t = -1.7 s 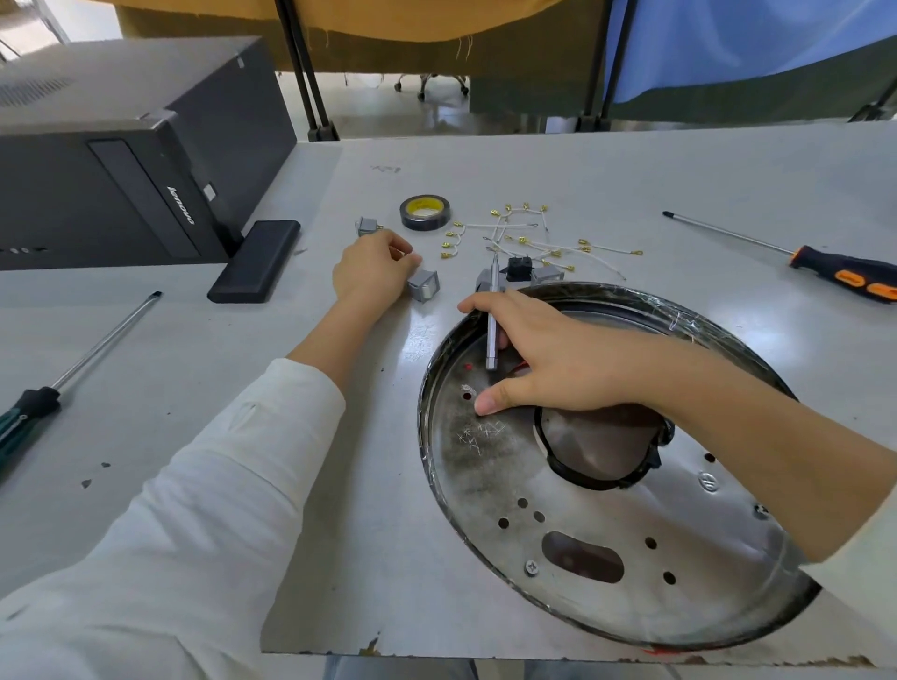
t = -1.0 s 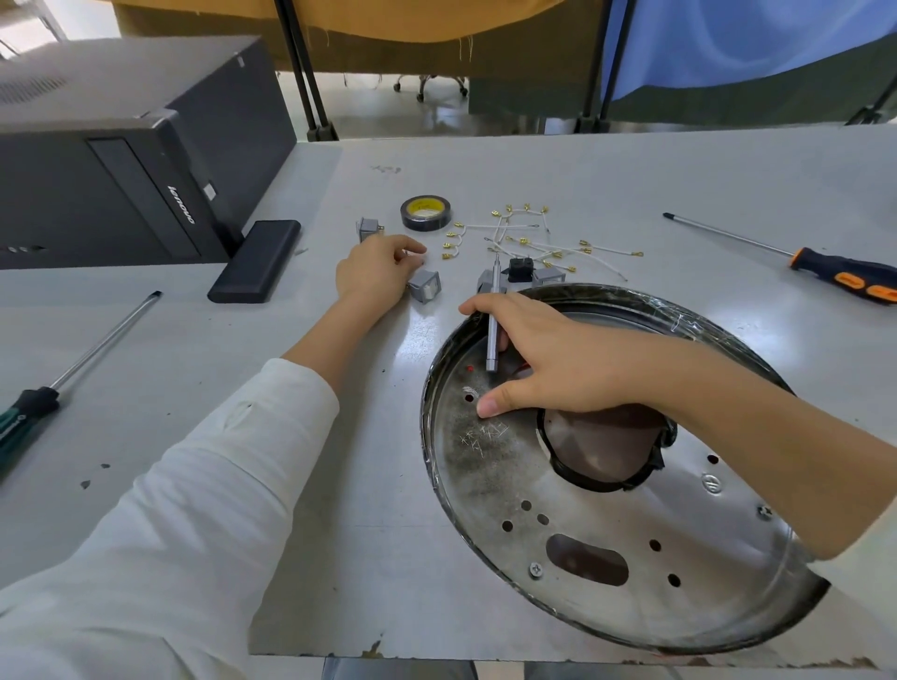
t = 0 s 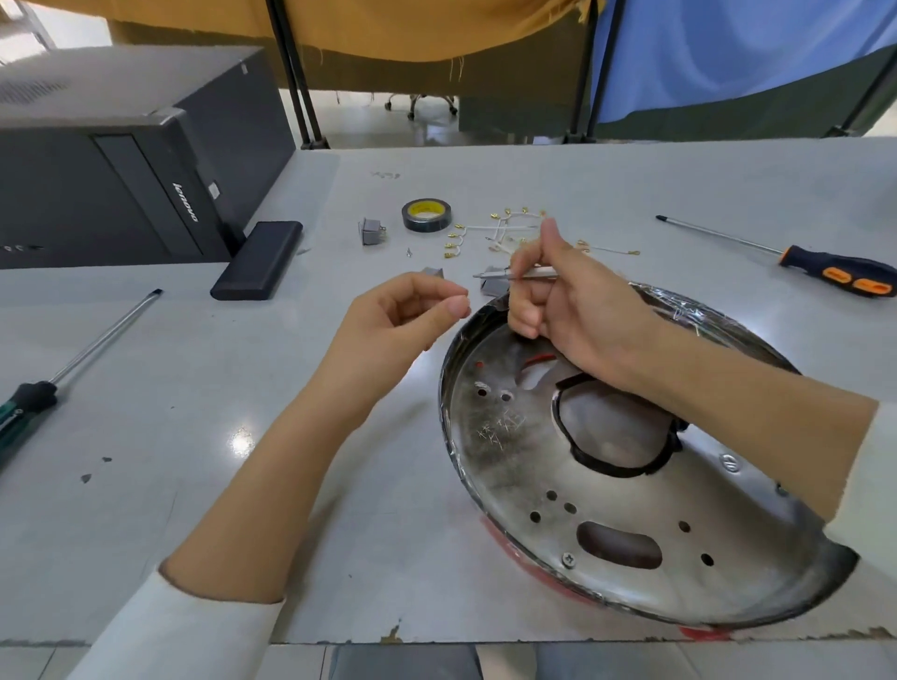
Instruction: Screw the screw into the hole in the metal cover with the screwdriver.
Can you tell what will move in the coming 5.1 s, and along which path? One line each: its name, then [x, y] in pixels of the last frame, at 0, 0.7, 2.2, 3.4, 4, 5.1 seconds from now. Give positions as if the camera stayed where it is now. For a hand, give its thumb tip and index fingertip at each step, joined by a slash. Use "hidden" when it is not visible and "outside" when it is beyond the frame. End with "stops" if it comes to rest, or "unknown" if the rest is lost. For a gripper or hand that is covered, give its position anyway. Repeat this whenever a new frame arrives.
slim silver screwdriver: [526, 273] [507, 282] [521, 273] [535, 295] [527, 299] [498, 296]
small silver screw: [467, 293] [457, 294] [450, 309] [481, 356] [483, 364] [484, 365]
left hand: [462, 300]/[465, 296] [470, 300]/[452, 302] [479, 310]/[474, 278] [478, 325]/[495, 354] [469, 331]/[469, 355] [477, 333]/[492, 355]
right hand: [537, 219]/[509, 270] [513, 276]/[507, 277] [503, 267]/[506, 275] [511, 288]/[525, 304] [501, 299]/[524, 307] [472, 317]/[478, 316]

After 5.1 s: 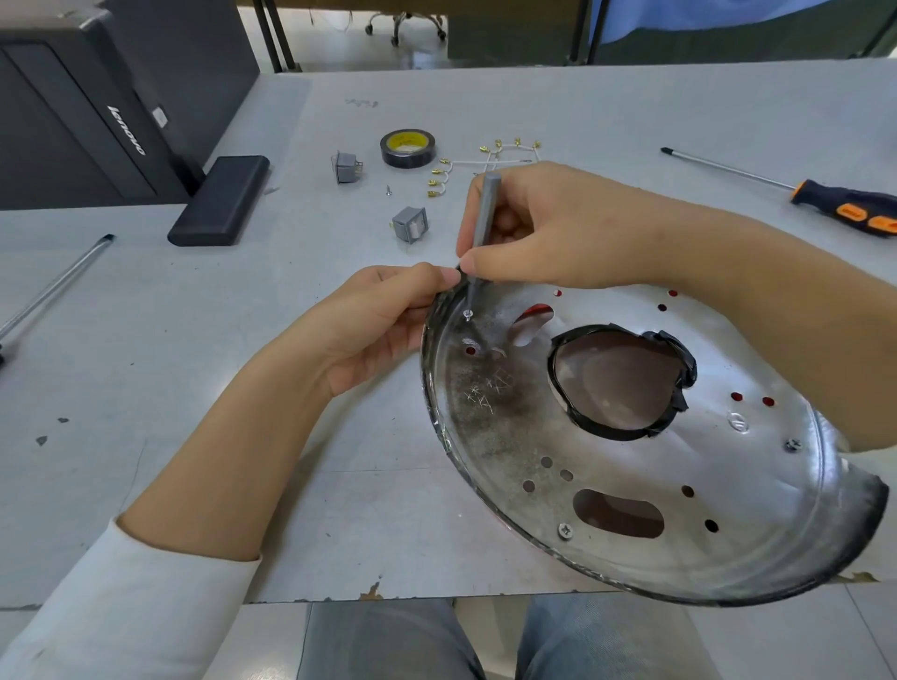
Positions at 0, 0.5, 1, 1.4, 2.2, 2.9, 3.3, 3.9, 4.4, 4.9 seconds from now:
right hand: [453, 260]/[460, 259] [442, 264]/[462, 242] [434, 245]/[474, 259] [432, 253]/[475, 249] [456, 245]/[466, 228] [446, 253]/[454, 254] [444, 247]/[501, 247] [458, 217]/[475, 242] [455, 237]/[480, 262] [444, 251]/[478, 265]

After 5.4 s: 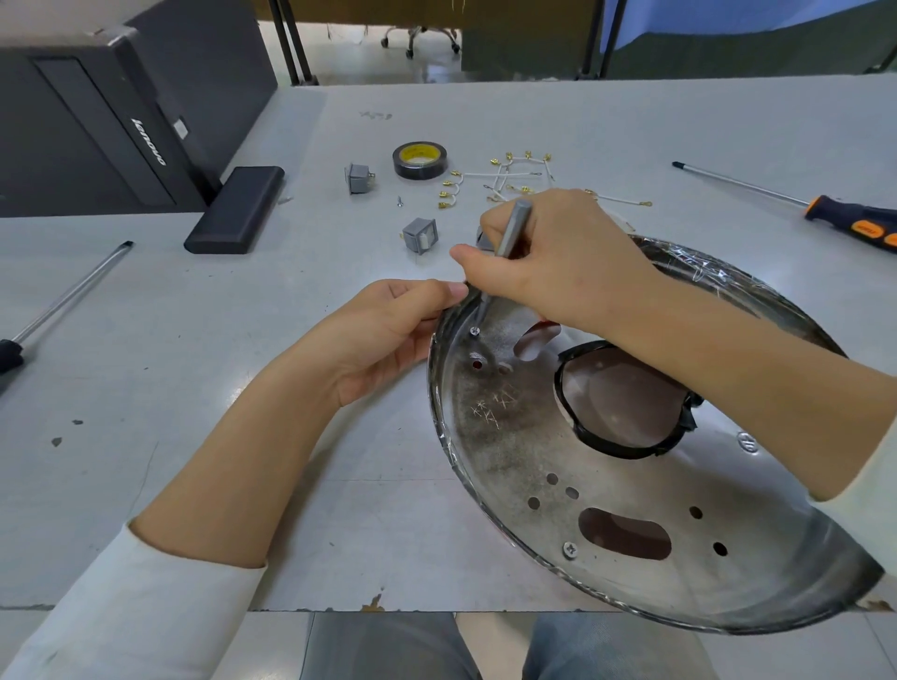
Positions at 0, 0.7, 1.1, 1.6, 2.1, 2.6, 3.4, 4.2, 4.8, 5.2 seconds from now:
right hand: [455, 247]/[534, 257] [453, 260]/[475, 272] [467, 250]/[537, 258] [464, 239]/[471, 262] [458, 232]/[483, 271] [457, 253]/[466, 268] [447, 245]/[484, 270] [476, 276]/[479, 273] [465, 264]/[528, 257] [468, 275]/[488, 273]

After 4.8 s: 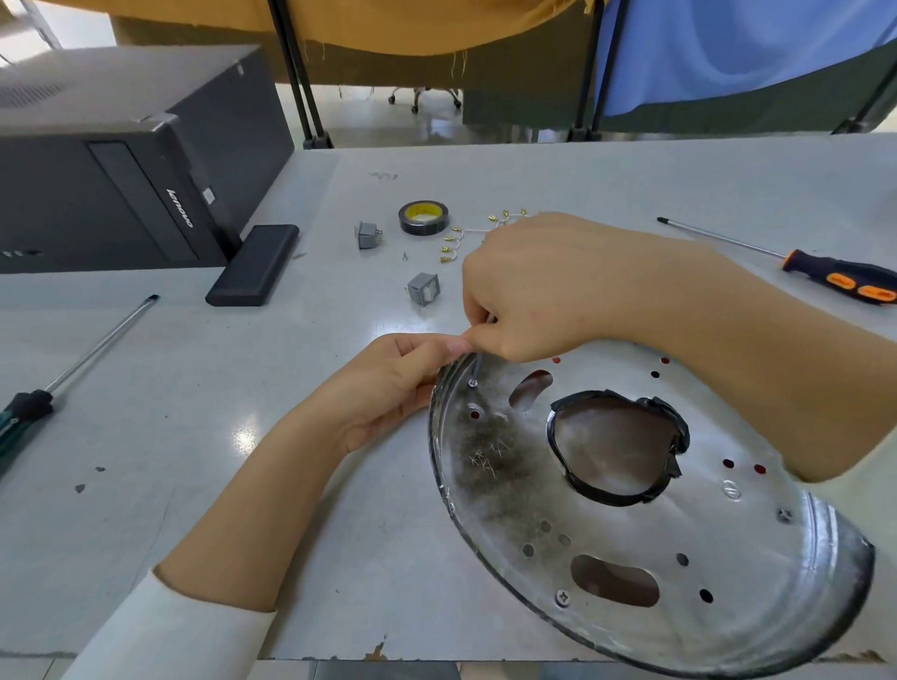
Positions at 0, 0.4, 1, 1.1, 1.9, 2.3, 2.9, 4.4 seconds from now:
round metal cover: [634, 491] [634, 491] [635, 492] [634, 491] [633, 490] [610, 469] [568, 475] [593, 478]
slim silver screwdriver: [489, 322] [487, 319] [490, 323] [488, 325] [505, 315] [557, 270] [541, 257] [549, 271]
small silver screw: [472, 384] [473, 384] [472, 383] [472, 384] [473, 384] [439, 626] stops
left hand: [475, 345]/[495, 363] [464, 348]/[487, 362] [472, 352]/[486, 365] [461, 348]/[482, 362] [460, 348]/[482, 362] [437, 354]/[462, 348] [392, 398]/[422, 376] [399, 238]/[396, 247]
right hand: [463, 323]/[520, 319] [466, 333]/[484, 333] [446, 343]/[508, 321] [463, 351]/[489, 333] [468, 338]/[507, 349] [520, 280]/[489, 295] [494, 244]/[486, 262] [517, 290]/[523, 278]

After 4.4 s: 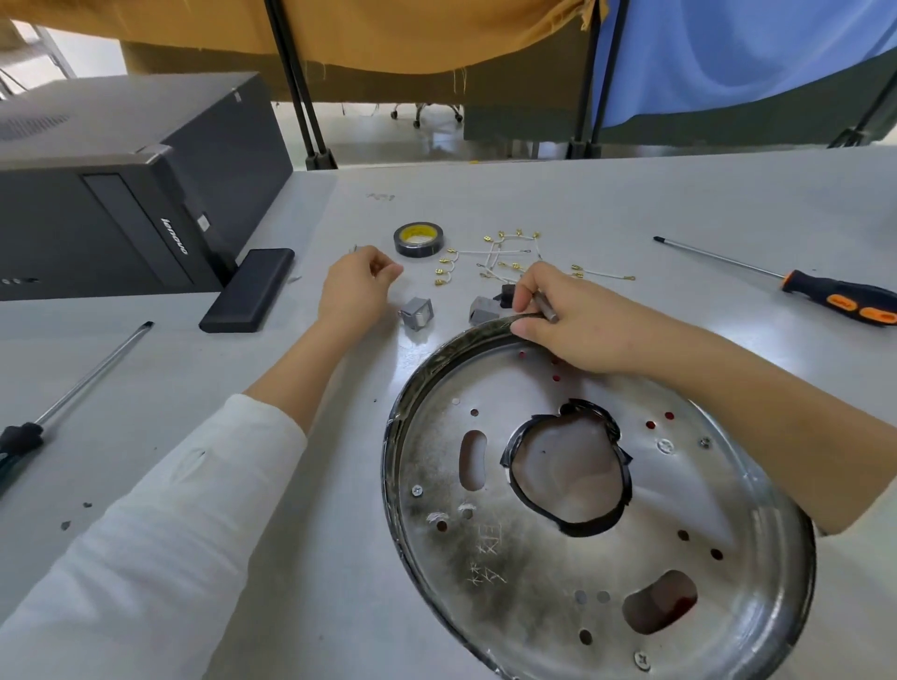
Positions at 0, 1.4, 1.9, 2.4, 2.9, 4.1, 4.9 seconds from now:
round metal cover: [586, 513] [587, 595] [591, 598] [594, 599] [593, 595] [594, 587] [596, 589]
slim silver screwdriver: [540, 300] [501, 341] [482, 366] [469, 364] [465, 367] [484, 273] [490, 354]
small silver screw: [397, 271] [462, 366] [459, 414] [464, 422] stops
left hand: [393, 262]/[390, 271] [440, 377]/[476, 392] [441, 383]/[472, 386] [438, 381]/[466, 376] stops
right hand: [508, 318]/[513, 307] [463, 355]/[462, 363] [457, 392]/[451, 400] [459, 408]/[458, 420] [458, 410]/[457, 417] [473, 303]/[464, 268] [475, 351]/[479, 361]

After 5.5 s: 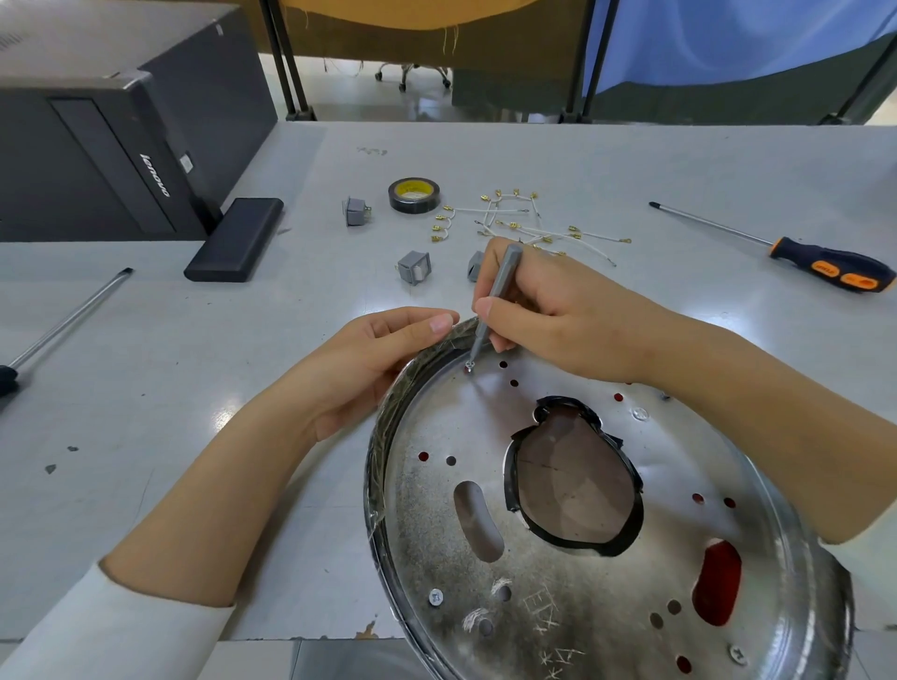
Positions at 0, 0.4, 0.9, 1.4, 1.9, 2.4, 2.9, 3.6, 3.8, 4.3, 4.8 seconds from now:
slim silver screwdriver: [492, 301] [485, 303] [479, 300] [477, 313] [476, 340] [475, 342] [473, 343] [474, 346] [483, 314] [473, 347] [471, 347]
right hand: [475, 300]/[481, 310] [463, 305]/[473, 314] [461, 331]/[462, 333] [447, 314]/[461, 304] [439, 312]/[501, 291] [444, 310]/[503, 290] [450, 303]/[500, 291] [456, 305]/[483, 298] [473, 315]/[479, 311] [462, 309]/[488, 299] [459, 315]/[484, 310]

